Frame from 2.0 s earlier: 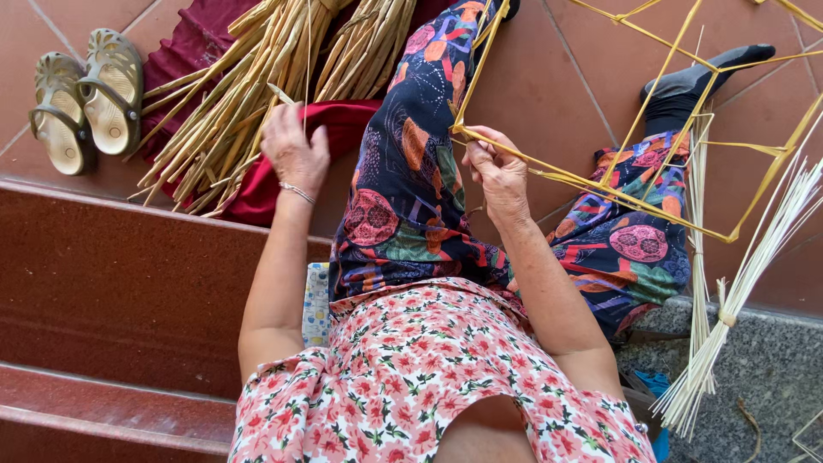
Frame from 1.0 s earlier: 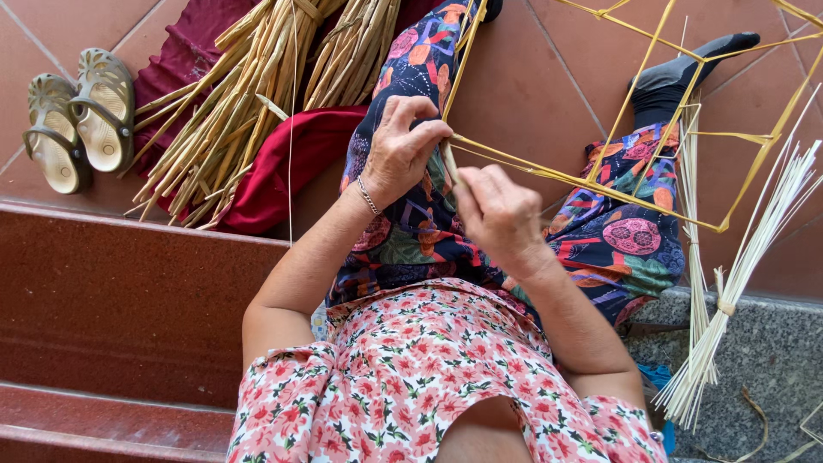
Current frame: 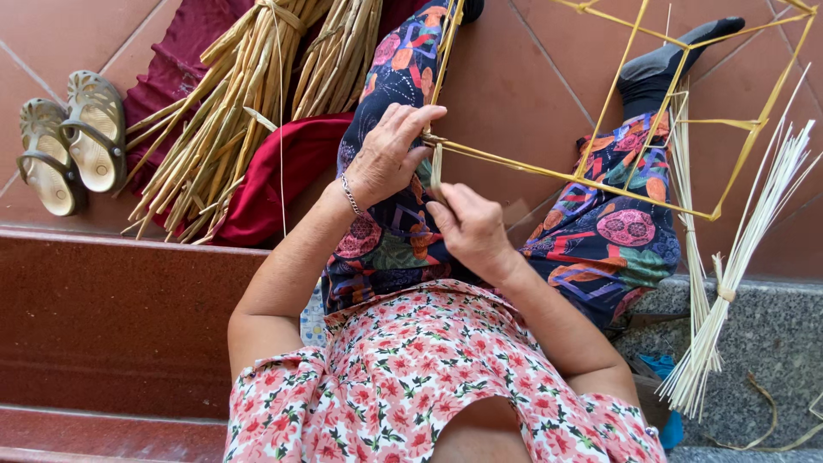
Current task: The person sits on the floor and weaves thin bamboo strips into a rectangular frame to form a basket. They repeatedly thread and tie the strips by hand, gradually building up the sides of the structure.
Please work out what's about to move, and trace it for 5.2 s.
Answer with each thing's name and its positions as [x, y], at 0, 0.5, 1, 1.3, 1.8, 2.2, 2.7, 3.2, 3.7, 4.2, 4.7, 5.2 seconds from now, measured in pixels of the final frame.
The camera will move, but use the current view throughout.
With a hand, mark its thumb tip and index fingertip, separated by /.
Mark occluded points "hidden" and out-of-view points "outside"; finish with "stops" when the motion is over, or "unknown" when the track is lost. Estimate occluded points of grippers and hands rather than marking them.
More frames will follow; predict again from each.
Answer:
yellow rectangular basket frame: [620, 77] [613, 80] [603, 79] [594, 74] [605, 86] [613, 85] [622, 90] [625, 93] [619, 95] [612, 96] [611, 104] [599, 109]
flat tan dried reed strand: [437, 177] [482, 93] [441, 167] [444, 170] [448, 176] [443, 176] [473, 168] [533, 86] [492, 79] [432, 181] [427, 207] [425, 203]
thin bamboo strip: [280, 122] [280, 122] [280, 122] [279, 115] [279, 133] [324, 58] [471, 78] [475, 96] [476, 86] [469, 93] [462, 131] [469, 141]
left hand: [425, 152]/[438, 116] [427, 149]/[445, 137] [388, 126]/[387, 101] [297, 134]/[288, 137] [274, 93]/[271, 85] [358, 62]/[370, 53] [457, 105]/[453, 105] [457, 135]/[459, 117] [449, 142]/[455, 139] [446, 143]/[452, 136] [443, 139]/[445, 101] [418, 204]/[421, 207]
right hand: [437, 201]/[438, 186] [597, 78]/[530, 75] [436, 187]/[433, 181] [440, 198]/[436, 183] [443, 200]/[440, 194] [439, 205]/[438, 198] [481, 181]/[471, 191] [576, 91]/[524, 88] [447, 181]/[443, 162] [449, 182]/[454, 175] [424, 225]/[417, 228] [427, 221]/[425, 220]

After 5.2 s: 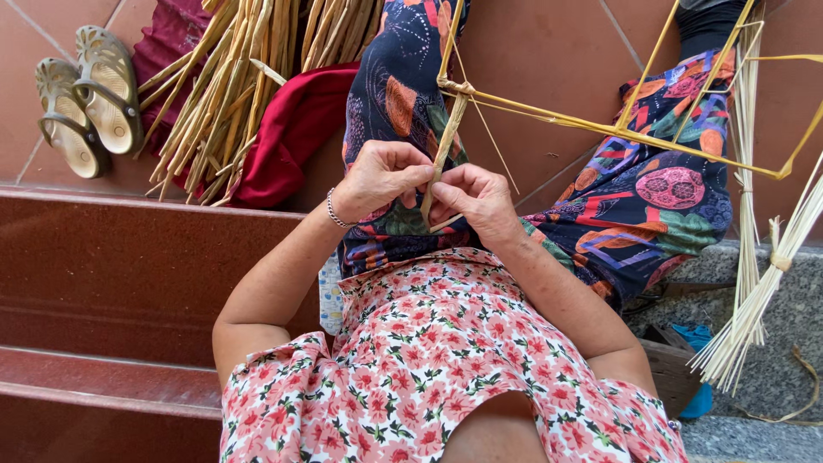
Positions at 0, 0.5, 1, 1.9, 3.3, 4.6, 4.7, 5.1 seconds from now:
yellow rectangular basket frame: [649, 39] [649, 41] [650, 44] [662, 34] [694, 16] [709, 22] [715, 26] [737, 23]
flat tan dried reed strand: [437, 167] [438, 168] [441, 165] [473, 151] [489, 138] [506, 131] [535, 101] [550, 113]
thin bamboo strip: [473, 100] [473, 100] [473, 100] [473, 100] outside [467, 42] [472, 36] [535, 39]
left hand: [430, 168]/[433, 172] [432, 176]/[432, 178] [437, 178]/[431, 183] [390, 154]/[391, 159] [463, 74]/[470, 70] [462, 108]/[476, 68] [461, 110]/[476, 73] [470, 111]/[479, 104]
right hand: [441, 187]/[439, 186] [442, 180]/[443, 179] [442, 181]/[443, 183] [497, 165]/[494, 174] [494, 154]/[505, 151] [510, 139]/[518, 140] [536, 105]/[548, 110] [551, 83]/[563, 84]

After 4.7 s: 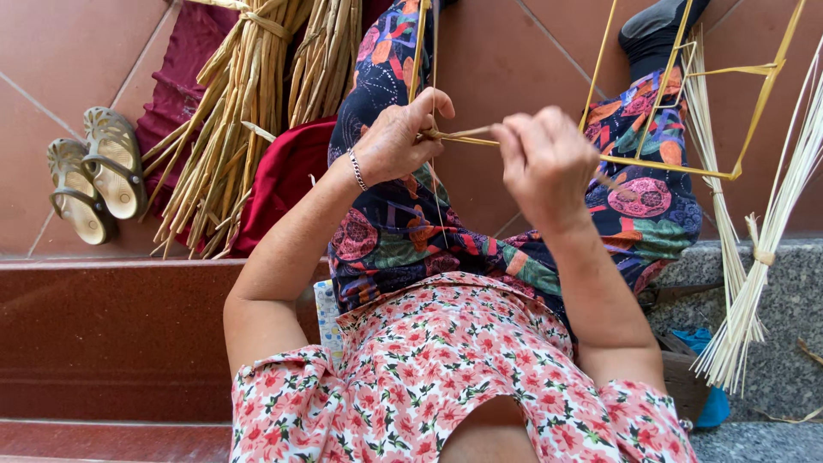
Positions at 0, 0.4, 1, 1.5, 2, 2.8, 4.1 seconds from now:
yellow rectangular basket frame: [604, 49] [612, 44] [625, 55] [606, 17] [582, 25] [697, 30] [697, 30]
flat tan dried reed strand: [495, 129] [511, 138] [475, 162] [441, 160] stops
thin bamboo strip: [433, 84] [488, 78] [426, 84] [406, 108] [422, 112] [608, 103] [608, 103]
tied bundle of pale bamboo strips: [766, 247] [766, 247] [766, 247] [766, 247] [713, 212] [766, 189] [718, 198]
left hand: [438, 145]/[445, 113] [445, 145]/[452, 138] [413, 115]/[415, 92] [406, 132]/[419, 128] [391, 133]/[406, 130] [502, 179]/[510, 173] [294, 131]/[300, 121]
right hand: [498, 132]/[509, 135] [504, 112]/[514, 111] [459, 189]/[467, 190] [684, 189]/[678, 192] [702, 250]/[698, 253] [735, 204]/[727, 204] [688, 208]/[683, 208]

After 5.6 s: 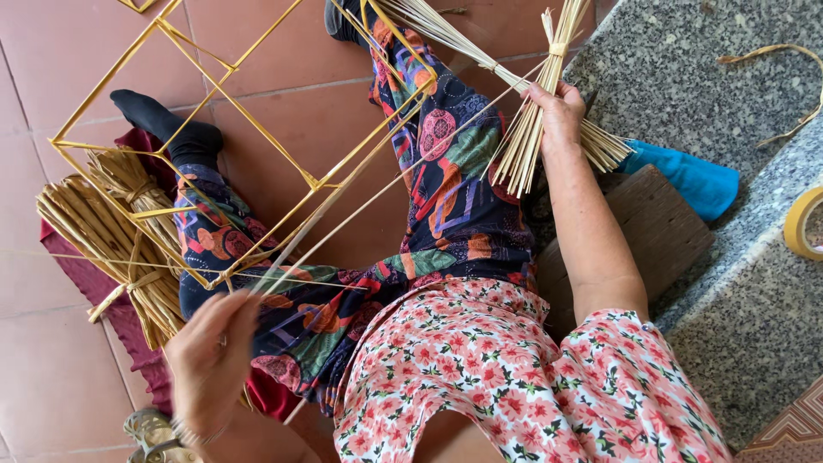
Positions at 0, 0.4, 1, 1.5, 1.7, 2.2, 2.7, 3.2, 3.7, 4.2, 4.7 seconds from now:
yellow rectangular basket frame: [238, 105] [238, 105] [238, 105] [238, 105] [238, 105] [238, 105] [238, 105] [260, 105] [296, 129] [301, 123] [286, 105]
flat tan dried reed strand: [229, 289] [229, 289] [229, 289] [229, 289] [229, 289] [229, 289] [229, 289] [232, 241] [219, 187] [254, 159] [267, 234]
thin bamboo strip: [154, 265] [154, 265] [154, 265] [154, 265] [154, 265] [154, 265] [154, 265] [207, 262] [248, 266] [241, 259] [240, 258]
tied bundle of pale bamboo strips: [557, 51] [550, 59] [577, 54] stops
thin bamboo strip: [341, 193] [185, 148] [400, 158] [400, 76] [388, 81] [76, 245] [121, 237] [206, 193] [237, 207] [237, 213] [232, 193]
thin bamboo strip: [405, 174] [270, 123] [441, 83] [390, 66] [345, 56] [465, 15] [355, 124] stops
left hand: [256, 306]/[252, 294] [145, 375]/[140, 369] [398, 217]/[403, 202] [391, 192]/[389, 172] [401, 165]/[400, 154] [96, 243]/[98, 239] [121, 236]/[108, 233] [230, 210]/[226, 213] [253, 213]/[240, 213] [257, 219]/[256, 211] [259, 220]/[262, 219]
right hand: [534, 86]/[546, 79] [532, 93]/[545, 85] [430, 146]/[418, 150] [411, 181]/[408, 187] [405, 198]/[402, 195] [551, 110]/[549, 102] [301, 240]/[279, 215] [269, 227]/[265, 223] [233, 181]/[234, 174] [279, 238]/[278, 232] [282, 239]/[283, 229]

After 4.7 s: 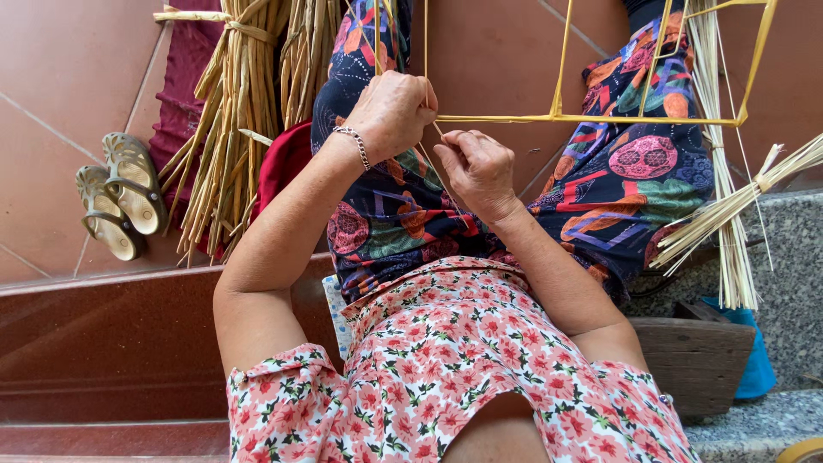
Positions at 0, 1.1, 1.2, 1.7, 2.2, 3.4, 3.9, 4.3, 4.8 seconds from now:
yellow rectangular basket frame: [566, 28] [564, 12] [565, 10] [562, 11] [562, 9] [564, 10] [560, 16] [584, 29] [595, 1]
flat tan dried reed strand: [444, 135] [466, 108] [462, 90] [506, 100] [455, 132] [469, 100] [448, 140] [477, 137] [527, 168]
thin bamboo strip: [414, 141] [384, 74] [381, 71] [376, 73] [377, 72] [378, 69] [376, 83] [417, 130] [381, 99]
thin bamboo strip: [426, 64] [422, 59] [433, 51] [446, 51] [418, 50] [409, 48] [468, 53] [409, 76] [402, 95]
left hand: [427, 111]/[428, 112] [433, 120]/[439, 93] [436, 122]/[437, 94] [436, 125]/[438, 128] [435, 120]/[439, 82] [441, 125]/[443, 84] [450, 123]/[448, 119] [407, 101]/[399, 73] [434, 116]/[442, 106]
right hand: [437, 146]/[447, 138] [469, 103]/[488, 105] [463, 82]/[489, 84] [454, 137]/[467, 127] [465, 140]/[470, 126] [474, 106]/[484, 99] [457, 134]/[464, 124] [462, 162]/[471, 166] [583, 165]/[584, 172]

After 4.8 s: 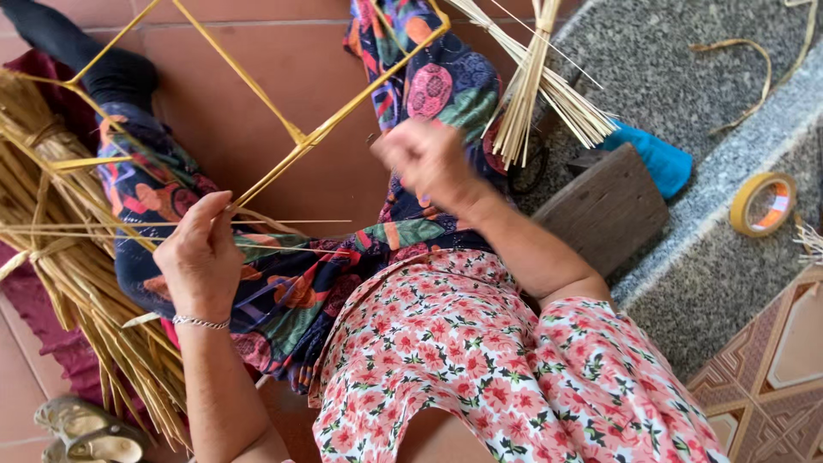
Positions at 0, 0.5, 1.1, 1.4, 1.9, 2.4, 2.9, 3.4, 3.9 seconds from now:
yellow rectangular basket frame: [219, 54] [218, 59] [202, 58] [192, 59] [186, 56] [205, 40] [212, 29] stops
thin bamboo strip: [154, 239] [145, 243] [135, 250] [125, 258] [124, 257] [128, 232] [128, 226] stops
tied bundle of pale bamboo strips: [541, 33] [543, 27] [535, 31] [526, 27] [528, 28] [551, 15] stops
thin bamboo strip: [167, 224] [158, 229] [141, 238] [139, 245] [131, 244] [127, 223] [129, 203] stops
thin bamboo strip: hidden hidden hidden hidden [510, 101] [398, 167] [184, 152] [161, 125] [259, 96]
left hand: [226, 208]/[223, 196] [222, 214]/[221, 200] [221, 218]/[216, 206] [218, 224]/[214, 214] [216, 225]/[212, 211] [218, 203]/[212, 191] [294, 221]/[298, 214] [247, 196]/[257, 184] [294, 127]/[299, 116]
right hand: [386, 146]/[393, 150] [503, 106]/[501, 104] [504, 86]/[506, 94] [498, 70]/[508, 80] [509, 76]/[512, 88] [382, 194]/[378, 202] [392, 193]/[378, 190] [551, 40]/[546, 43] [515, 107]/[509, 102]

